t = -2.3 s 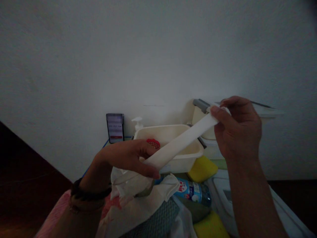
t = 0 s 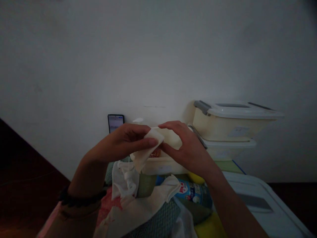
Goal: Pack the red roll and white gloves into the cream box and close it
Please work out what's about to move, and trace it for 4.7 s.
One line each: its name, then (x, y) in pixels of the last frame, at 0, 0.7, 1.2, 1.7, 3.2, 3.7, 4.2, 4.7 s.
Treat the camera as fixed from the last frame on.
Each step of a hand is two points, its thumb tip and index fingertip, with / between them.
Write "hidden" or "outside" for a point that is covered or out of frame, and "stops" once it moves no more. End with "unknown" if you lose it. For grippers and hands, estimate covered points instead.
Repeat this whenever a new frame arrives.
white rubber glove: (148, 145) (145, 144) (148, 139) (153, 157) (158, 146) (170, 139) (176, 139) (170, 166)
left hand: (158, 143)/(159, 148) (149, 142)/(151, 117) (151, 127)/(149, 114) (160, 160)/(169, 147) (160, 159)/(155, 170) (163, 160)/(163, 164) (160, 167)/(165, 164) (160, 142)/(161, 138)
right hand: (160, 144)/(158, 130) (165, 136)/(164, 136) (160, 141)/(157, 140) (175, 130)/(173, 128) (190, 120)/(189, 115) (201, 113)/(209, 104) (199, 115)/(202, 108) (169, 143)/(172, 128)

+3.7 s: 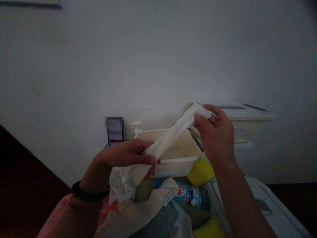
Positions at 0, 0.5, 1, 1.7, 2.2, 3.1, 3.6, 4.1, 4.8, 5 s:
white rubber glove: (166, 141) (172, 141) (165, 169) (163, 166) (168, 169) (166, 172) (153, 169) (159, 169) (157, 159) (162, 151)
left hand: (159, 163)/(160, 166) (156, 169)/(161, 166) (155, 144)/(156, 141) (159, 135)/(159, 123) (161, 141)/(160, 132) (164, 141)/(163, 132) (161, 137)/(154, 124) (170, 145)/(162, 132) (171, 149)/(164, 144) (171, 157)/(165, 148)
right hand: (196, 115)/(204, 107) (193, 118)/(196, 111) (164, 145)/(167, 130) (173, 134)/(171, 122) (178, 134)/(174, 127) (164, 132)/(171, 141) (160, 151)/(157, 134) (168, 138)/(169, 131) (171, 132)/(173, 125) (176, 126)/(179, 118)

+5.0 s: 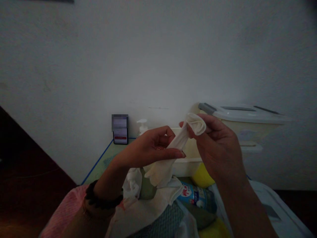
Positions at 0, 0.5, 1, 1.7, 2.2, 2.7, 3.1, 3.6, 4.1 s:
white rubber glove: (173, 150) (180, 147) (181, 147) (190, 139) (165, 143) (180, 137) (188, 153) (191, 158) (190, 154)
left hand: (182, 157)/(175, 148) (180, 168)/(172, 157) (177, 166)/(173, 173) (175, 158)/(171, 162) (174, 145)/(169, 154) (161, 155)/(156, 164) unknown
right hand: (189, 126)/(192, 118) (203, 119)/(208, 112) (222, 114)/(225, 114) (226, 114)/(243, 114) (176, 138)/(174, 138) (220, 112)/(228, 114) (211, 114)/(212, 111) (210, 122)/(203, 121) (216, 116)/(219, 113)

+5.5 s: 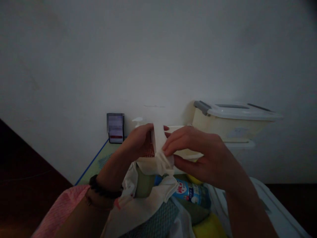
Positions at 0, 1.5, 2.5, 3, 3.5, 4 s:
white rubber glove: (160, 142) (158, 130) (161, 135) (165, 137) stops
left hand: (158, 129)/(167, 130) (149, 116)/(161, 108) (155, 117)/(161, 112) (153, 132)/(153, 131) (161, 129)/(158, 131) (161, 132)/(159, 130)
right hand: (171, 156)/(167, 158) (157, 145)/(160, 155) (160, 148)/(164, 156) (167, 143)/(166, 148) (167, 145)/(166, 151) (166, 145)/(164, 151)

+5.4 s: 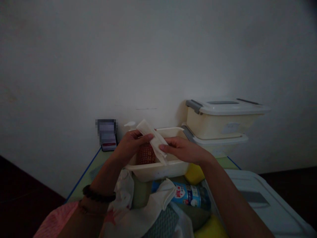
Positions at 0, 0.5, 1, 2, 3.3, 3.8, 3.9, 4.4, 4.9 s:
white rubber glove: (155, 139) (154, 139) (154, 136) (155, 144) (166, 131) stops
left hand: (155, 136)/(156, 136) (153, 132)/(153, 133) (152, 131)/(151, 132) (159, 139)/(157, 139) (161, 145)/(162, 149) (160, 143)/(154, 137) (160, 141)/(155, 141) (161, 144)/(164, 139) (158, 141)/(152, 134)
right hand: (158, 147)/(156, 154) (159, 146)/(156, 152) (160, 151)/(153, 150) (157, 144)/(159, 143) (165, 131)/(170, 131) (167, 128)/(172, 131) stops

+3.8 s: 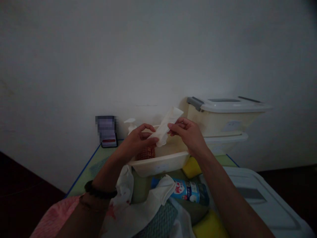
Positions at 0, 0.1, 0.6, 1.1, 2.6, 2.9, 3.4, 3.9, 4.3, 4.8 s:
white rubber glove: (166, 126) (167, 126) (168, 124) (167, 125) (163, 132) stops
left hand: (160, 139)/(155, 134) (160, 137)/(155, 137) (162, 141)/(165, 136) (159, 138)/(152, 131) (165, 154)/(168, 142) (163, 154)/(167, 147) (163, 153)/(170, 144) (165, 147)/(165, 141) (163, 143)/(155, 137) (163, 144)/(160, 134)
right hand: (167, 124)/(173, 127) (168, 124)/(173, 127) (170, 122)/(176, 125) (169, 124)/(174, 125) (164, 132)/(167, 130) (164, 131)/(168, 130) (164, 131)/(168, 129) (165, 131)/(167, 130) (165, 129)/(169, 127) (165, 129)/(169, 128)

